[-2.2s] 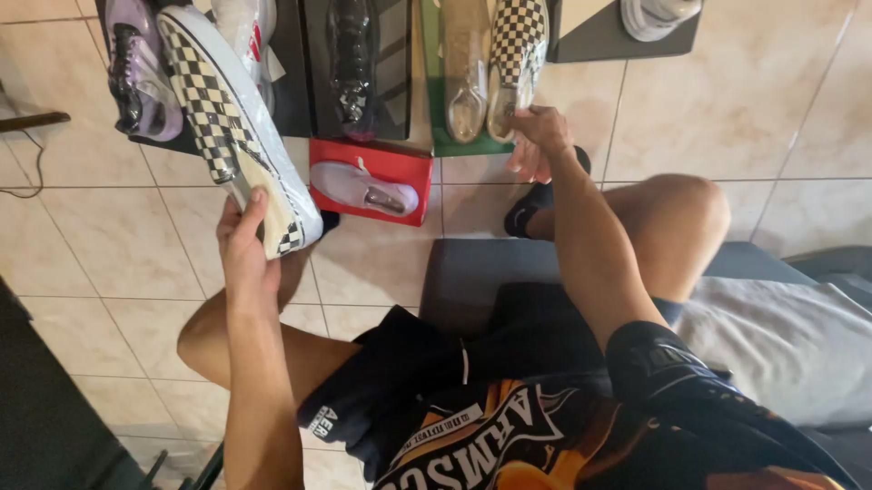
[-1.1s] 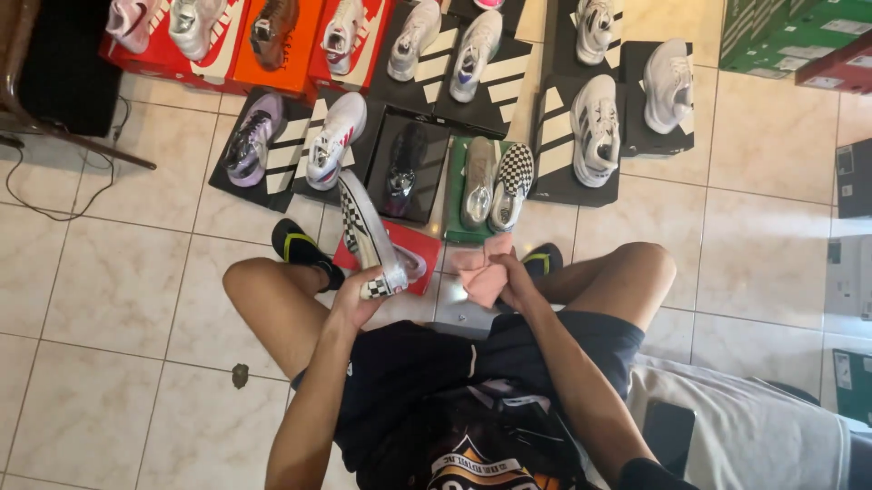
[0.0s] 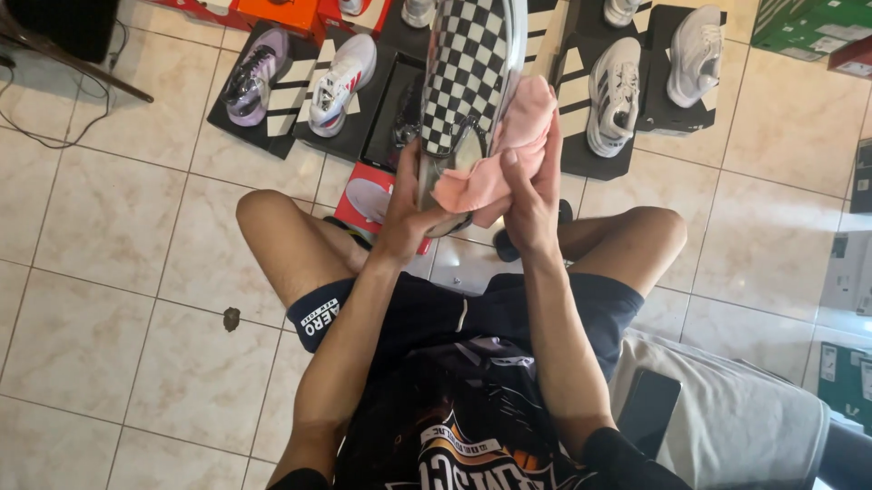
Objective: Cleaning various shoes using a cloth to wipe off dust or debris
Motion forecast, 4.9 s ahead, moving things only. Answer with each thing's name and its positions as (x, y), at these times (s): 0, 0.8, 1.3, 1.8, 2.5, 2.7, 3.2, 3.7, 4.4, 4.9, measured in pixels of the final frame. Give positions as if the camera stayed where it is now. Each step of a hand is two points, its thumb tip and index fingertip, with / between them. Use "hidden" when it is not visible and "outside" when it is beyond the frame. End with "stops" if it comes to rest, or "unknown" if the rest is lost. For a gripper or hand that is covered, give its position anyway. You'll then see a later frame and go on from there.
checkered slip-on shoe: (467, 95) (458, 124) (446, 154) (437, 118) (467, 58) (454, 190) (448, 119) (465, 144) (349, 130) (328, 149)
pink cloth: (507, 150) (532, 136) (474, 108) (484, 108) (428, 135) (462, 115) (500, 174) (528, 179) (472, 198) (412, 194)
left hand: (455, 210)/(433, 132) (456, 224)/(422, 138) (470, 232)/(418, 152) (459, 217)/(418, 152) (460, 218)/(423, 162) (463, 221)/(436, 178) (471, 206)/(404, 115) (422, 176)/(412, 100) (318, 138)/(337, 105) (349, 186)/(301, 154)
right hand: (507, 156)/(540, 101) (526, 150)/(583, 107) (480, 98)/(481, 38) (487, 105)/(525, 54) (423, 151)/(427, 95) (477, 96)/(487, 52) (482, 167)/(495, 128) (501, 196)/(473, 149) (470, 230)/(487, 173) (410, 211)/(418, 175)

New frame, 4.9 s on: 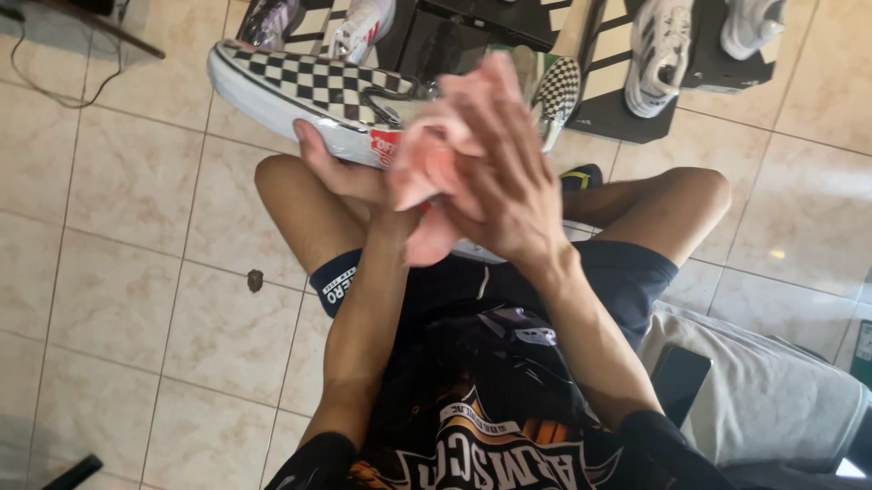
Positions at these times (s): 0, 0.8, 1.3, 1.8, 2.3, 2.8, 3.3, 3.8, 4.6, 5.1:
checkered slip-on shoe: (347, 109) (423, 127) (451, 106) (478, 81) (494, 30) (444, 95) (486, 105) (450, 95) (418, 73) (446, 89)
pink cloth: (439, 161) (561, 215) (503, 208) (488, 132) (491, 114) (477, 208) (523, 141) (487, 182) (550, 182) (522, 186)
left hand: (371, 153)/(316, 114) (341, 132)/(406, 77) (471, 165)/(406, 94) (500, 209)/(435, 118) (476, 202)/(457, 143) (449, 163)/(415, 77) (470, 195)/(463, 112) (449, 162)/(431, 97) (422, 113)/(388, 78) (454, 124)/(425, 97)
right hand: (435, 179)/(446, 140) (550, 224)/(530, 187) (474, 224)/(492, 166) (475, 134)/(510, 78) (476, 150)/(488, 109) (469, 222)/(462, 189) (510, 138)/(541, 79) (479, 165)/(476, 153) (535, 155)/(546, 157) (511, 152)/(544, 149)

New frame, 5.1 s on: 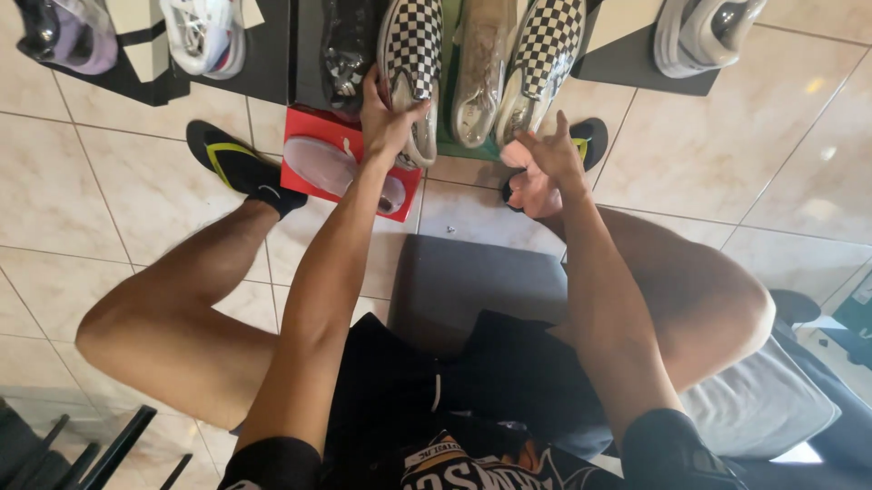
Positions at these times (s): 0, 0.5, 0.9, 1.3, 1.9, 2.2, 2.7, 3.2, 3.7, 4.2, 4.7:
checkered slip-on shoe: (411, 68) (420, 71) (422, 75) (435, 106) stops
checkered slip-on shoe: (540, 65) (540, 78) (550, 84) (547, 118) (419, 266) (402, 307) (471, 399) (496, 445) (492, 461) (400, 409) (308, 299)
pink cloth: (531, 180) (526, 180) (537, 181) (530, 233) (471, 391) (559, 407) (472, 450) (530, 484) (538, 391) (592, 366) (490, 427)
left hand: (430, 110)/(381, 62) (430, 109)/(390, 70) (429, 106)/(394, 72) (444, 146)/(432, 120) (398, 303)/(420, 244) (417, 370)/(369, 280) (490, 426)/(443, 369) outside/(468, 406) outside/(496, 437) (382, 478)/(425, 395) (321, 362)/(318, 288)
right hand: (518, 135)/(568, 113) (510, 135)/(524, 124) (530, 137)/(540, 126) (529, 188)/(528, 174) (454, 353)/(448, 316) (663, 406)/(588, 364) (449, 451)/(535, 440) outside/(550, 423) (610, 443)/(593, 342) (653, 421)/(646, 343) (424, 459)/(480, 393)

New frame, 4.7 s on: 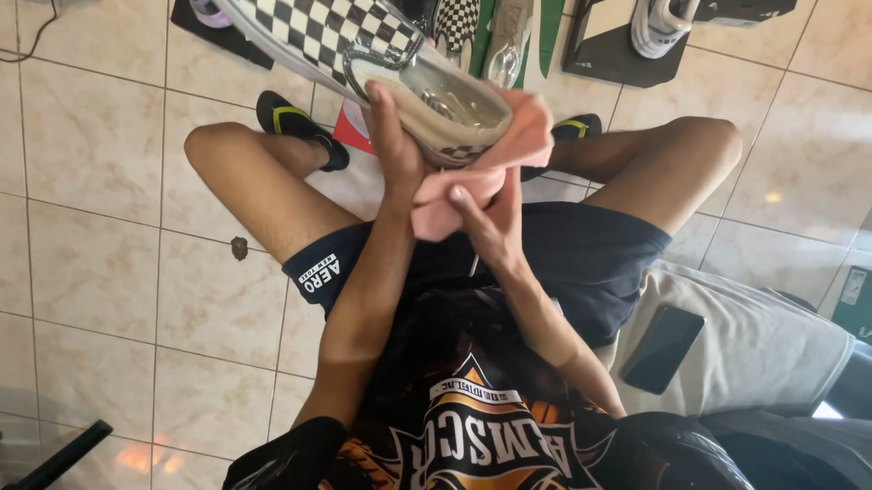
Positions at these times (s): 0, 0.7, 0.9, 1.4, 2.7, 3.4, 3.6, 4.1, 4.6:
checkered slip-on shoe: (375, 61) (361, 86) (390, 92) (475, 108) (484, 126) (480, 121) (482, 123) (471, 103) (421, 48)
pink cloth: (497, 161) (530, 138) (493, 157) (557, 114) (580, 118) (523, 47) (519, 41) (513, 23) (465, 170)
left hand: (382, 87)/(380, 64) (317, 106)/(378, 27) (348, 114)/(399, 63) (438, 164)/(427, 73) (455, 167)/(479, 135) (496, 157)/(482, 96) (506, 164)/(475, 105) (482, 140)/(468, 89) (449, 49)/(423, 52)
right hand: (446, 196)/(489, 139) (507, 187)/(493, 170) (483, 220)/(468, 159) (553, 152)/(529, 132) (544, 109)/(532, 104) (528, 14)/(532, 9) (522, 5)/outside (497, 40)/outside (482, 138)/(464, 140)

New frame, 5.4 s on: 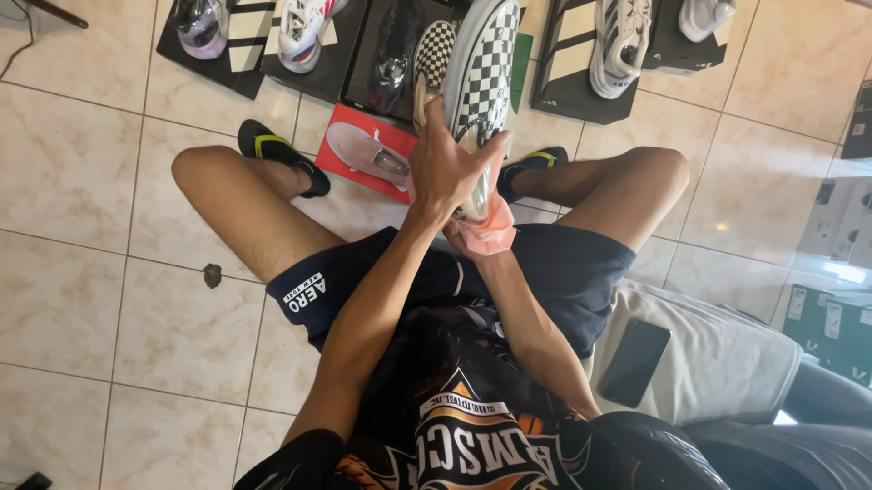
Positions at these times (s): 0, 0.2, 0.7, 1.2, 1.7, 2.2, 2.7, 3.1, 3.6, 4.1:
checkered slip-on shoe: (481, 98) (480, 93) (414, 123) (430, 151) (438, 175) (458, 194) (495, 186) (460, 114) (435, 99) (416, 130)
pink cloth: (488, 229) (496, 224) (555, 154) (524, 139) (520, 145) (528, 108) (599, 122) (545, 183) (524, 196) (539, 202)
left hand: (512, 131)/(455, 104) (508, 132)/(454, 100) (381, 133)/(425, 119) (397, 163)/(475, 170) (436, 168)/(497, 179) (461, 166)/(509, 179) (465, 175)/(501, 185) (432, 101)/(465, 99) (452, 112)/(405, 82) (405, 164)/(379, 103)
right hand: (462, 204)/(466, 177) (468, 198)/(472, 171) (542, 163)/(512, 153) (530, 153)/(508, 145) (520, 154)/(507, 149) (527, 130)/(533, 93) (618, 99)/(601, 92) (553, 186)/(544, 199) (513, 197)/(523, 131) (550, 168)/(518, 153)

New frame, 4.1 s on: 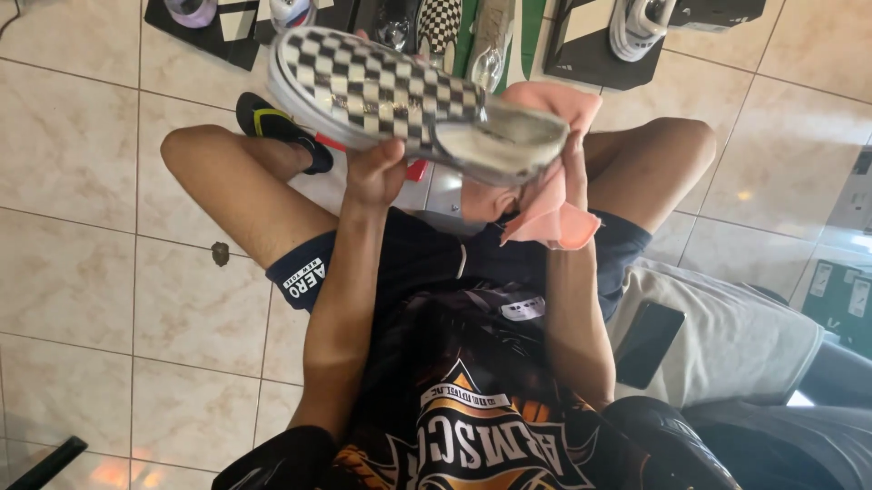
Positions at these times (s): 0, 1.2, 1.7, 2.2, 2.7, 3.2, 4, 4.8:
checkered slip-on shoe: (416, 106) (462, 117) (407, 138) (365, 131) (395, 129) (417, 125) (454, 64) (457, 62)
pink cloth: (545, 184) (561, 136) (539, 145) (476, 177) (479, 130) (490, 122) (494, 110) (455, 131)
left hand: (404, 143)/(375, 75) (444, 154)/(431, 122) (362, 156)/(367, 122) (312, 113)/(344, 91) (357, 100)/(385, 100) (410, 114)/(412, 118) (450, 43)/(444, 60) (444, 41)/(446, 58)
right hand: (558, 147)/(525, 130) (596, 101)/(560, 60) (536, 111)/(539, 97) (461, 166)/(454, 159) (455, 98)/(453, 110) (462, 80)/(499, 82) (487, 69)/(508, 86) (467, 93)/(456, 102)

